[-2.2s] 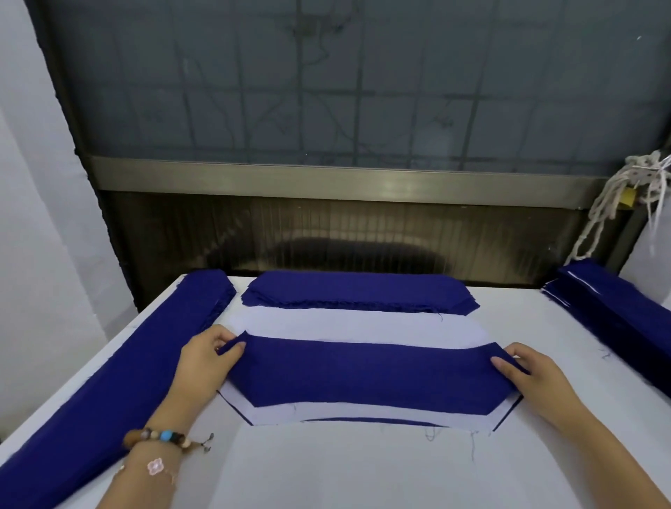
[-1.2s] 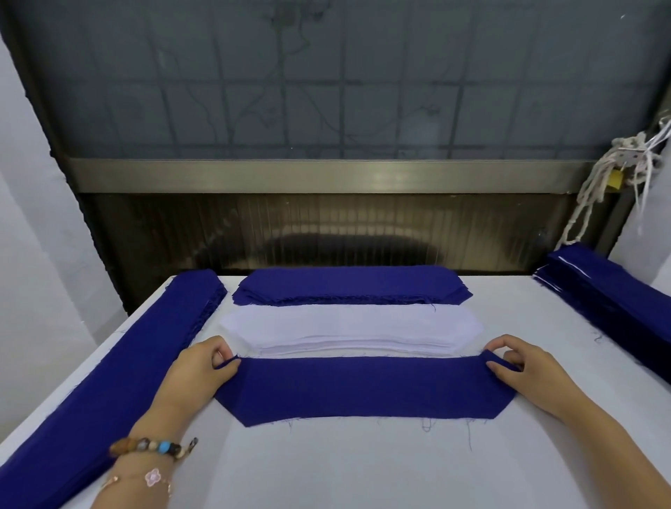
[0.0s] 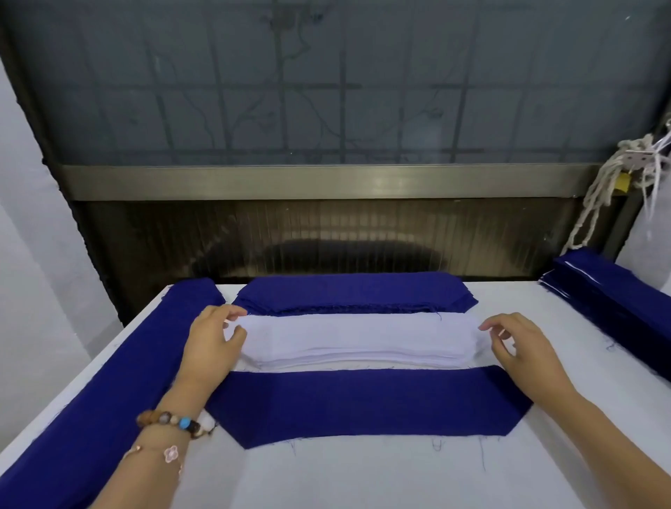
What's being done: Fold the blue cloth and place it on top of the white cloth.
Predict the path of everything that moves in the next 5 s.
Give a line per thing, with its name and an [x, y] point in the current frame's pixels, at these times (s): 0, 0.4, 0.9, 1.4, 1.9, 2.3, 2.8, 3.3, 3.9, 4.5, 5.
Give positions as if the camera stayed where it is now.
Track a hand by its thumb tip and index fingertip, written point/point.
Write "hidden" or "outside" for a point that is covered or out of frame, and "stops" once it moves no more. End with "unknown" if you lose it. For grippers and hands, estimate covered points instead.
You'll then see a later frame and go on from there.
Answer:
left hand: [237, 326]/[244, 310] [267, 296]/[269, 290] [270, 294]/[248, 291] [269, 295]/[257, 286] [267, 290]/[263, 292] [258, 290]/[250, 284] [256, 282]/[252, 284] [251, 281]/[247, 282] [259, 286]/[260, 280] [250, 286]/[263, 285] [245, 286]/[261, 282]
right hand: [492, 336]/[481, 331] [451, 305]/[445, 294] [447, 301]/[446, 290] [448, 301]/[448, 286] [443, 290]/[445, 291] [446, 293]/[455, 284] [446, 294]/[451, 296] [453, 285]/[454, 289] [437, 293]/[438, 289] [442, 297]/[436, 265] [436, 293]/[444, 292]

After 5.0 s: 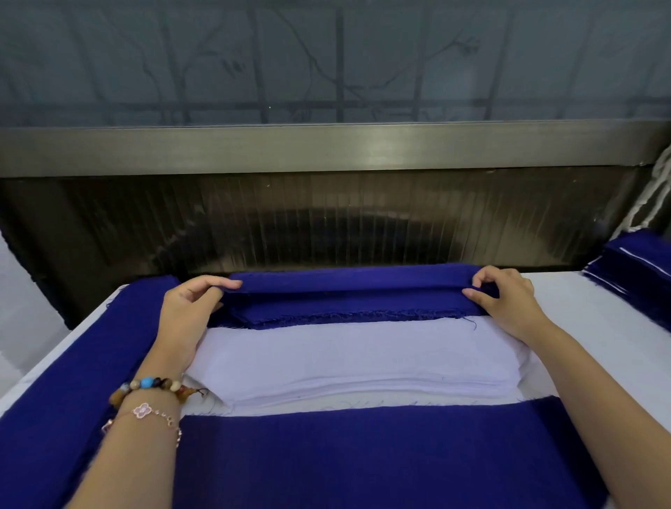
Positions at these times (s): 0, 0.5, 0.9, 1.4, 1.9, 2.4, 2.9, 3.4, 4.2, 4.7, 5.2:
blue cloth strip: [351, 281] [353, 291] [354, 291] [353, 266] [391, 376] [394, 483] [381, 475] [379, 472] [382, 470] stops
left hand: [216, 288]/[235, 283] [230, 295]/[245, 283] [238, 289]/[244, 283] [203, 255]/[211, 249] [193, 352]/[192, 352] [192, 417]/[202, 407] [177, 428]/[171, 391] [177, 443]/[169, 416] [184, 437]/[174, 411] [160, 445]/[166, 420] [227, 343]/[228, 328]
right hand: [463, 291]/[472, 291] [463, 297]/[468, 297] [460, 305]/[455, 299] [486, 272]/[501, 232] [570, 367]/[565, 318] [599, 444]/[588, 393] [575, 414]/[579, 413] [567, 422]/[568, 422] [577, 420]/[570, 412] [599, 418]/[591, 411] [515, 336]/[506, 325]

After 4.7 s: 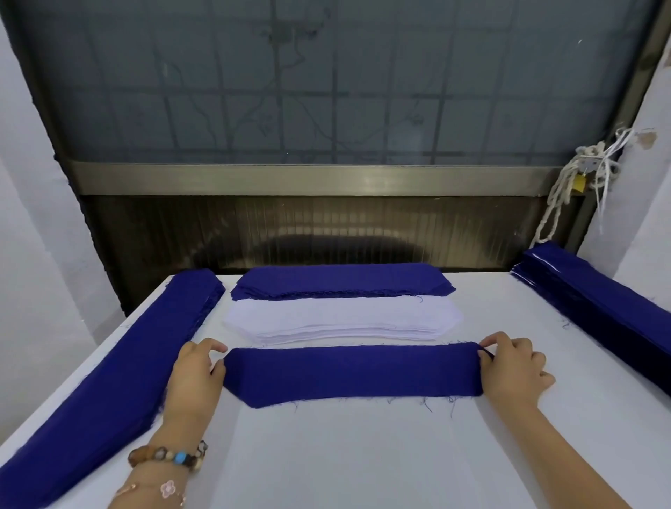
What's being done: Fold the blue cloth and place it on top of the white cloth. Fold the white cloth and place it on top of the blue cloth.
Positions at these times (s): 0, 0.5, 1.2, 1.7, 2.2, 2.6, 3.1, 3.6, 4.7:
white cloth strip: [345, 314] [345, 314] [342, 314] [340, 312] [338, 311] [339, 314] [338, 317] [353, 316] [363, 359]
left hand: [216, 362]/[219, 348] [257, 303]/[257, 296] [244, 308]/[232, 303] [234, 303]/[233, 306] [233, 300]/[241, 291] [238, 309]/[244, 299] [244, 313]/[250, 307] [246, 305]/[248, 313] [237, 350]/[242, 336]
right hand: [490, 351]/[487, 348] [444, 304]/[440, 299] [420, 310]/[427, 310] [422, 311]/[423, 292] [423, 312]/[426, 290] [425, 313]/[428, 314] [421, 325]/[419, 304] [458, 294]/[471, 292] [482, 329]/[481, 330]

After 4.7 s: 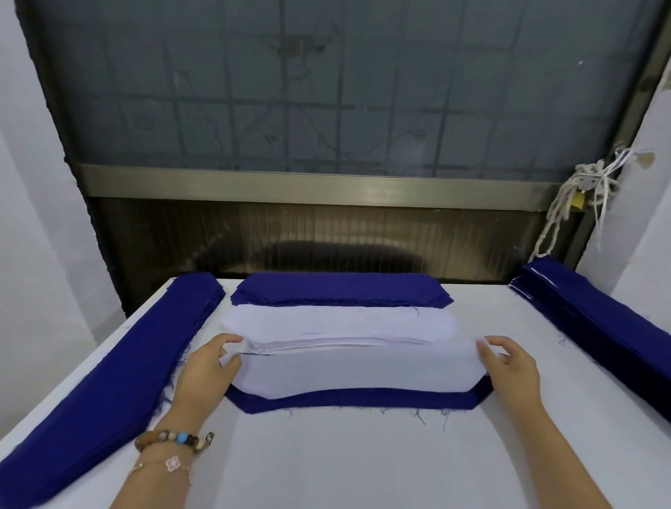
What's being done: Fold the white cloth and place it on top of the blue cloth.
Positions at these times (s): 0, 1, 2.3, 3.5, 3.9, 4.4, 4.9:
white cloth strip: [359, 368] [353, 378] [350, 384] stops
white cloth strip: [342, 322] [342, 322] [342, 322] [338, 323] [338, 322] [345, 319] [353, 361]
left hand: [235, 355]/[240, 341] [230, 358]/[238, 351] [257, 319]/[261, 319] [222, 315]/[239, 308] [224, 310]/[228, 296] [231, 304]/[228, 296] [236, 346]/[235, 344]
right hand: [478, 342]/[477, 343] [475, 360]/[476, 361] [422, 319]/[426, 322] [426, 323]/[436, 304] [431, 319]/[434, 319] [459, 311]/[466, 313] [474, 353]/[480, 356]

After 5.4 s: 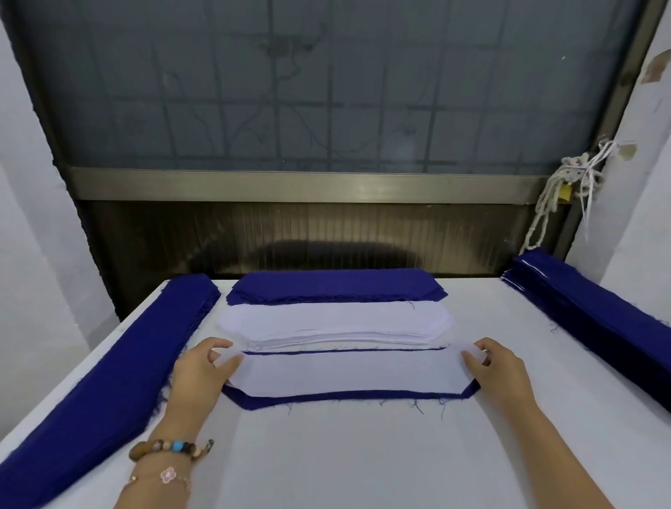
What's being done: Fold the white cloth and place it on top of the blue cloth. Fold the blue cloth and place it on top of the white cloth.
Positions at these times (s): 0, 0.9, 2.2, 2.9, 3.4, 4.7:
blue cloth strip: [337, 284] [337, 284] [337, 284] [336, 284] [329, 283] [357, 287]
left hand: [237, 355]/[231, 349] [217, 368]/[230, 355] [269, 282]/[268, 285] [261, 282]/[257, 282] [254, 281]/[243, 281] [343, 286]/[340, 279]
right hand: [467, 355]/[473, 361] [474, 357]/[469, 359] [404, 280]/[407, 283] [407, 283]/[411, 285] [402, 278]/[403, 284] [377, 277]/[374, 280]

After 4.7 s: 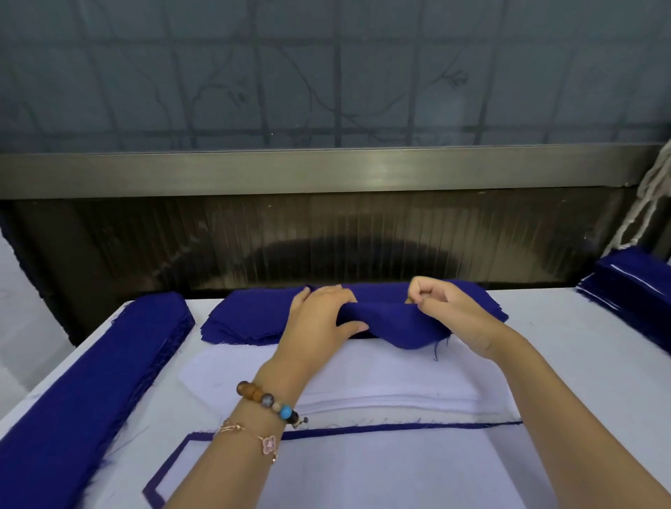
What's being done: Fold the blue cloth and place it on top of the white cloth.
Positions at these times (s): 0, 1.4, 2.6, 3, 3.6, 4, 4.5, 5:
blue cloth strip: [386, 319] [378, 316] [379, 442] stops
left hand: [364, 316]/[359, 305] [216, 295]/[217, 278] [189, 442]/[186, 406] [191, 447]/[191, 415] [185, 454]/[201, 430] [159, 452]/[170, 417] [225, 371]/[226, 349] [337, 296]/[335, 300]
right hand: [414, 301]/[411, 310] [533, 332]/[541, 324] [556, 422]/[561, 418] [567, 421]/[565, 407] [569, 420]/[567, 411] [579, 418]/[569, 414] [539, 357]/[534, 355] [391, 299]/[383, 293]

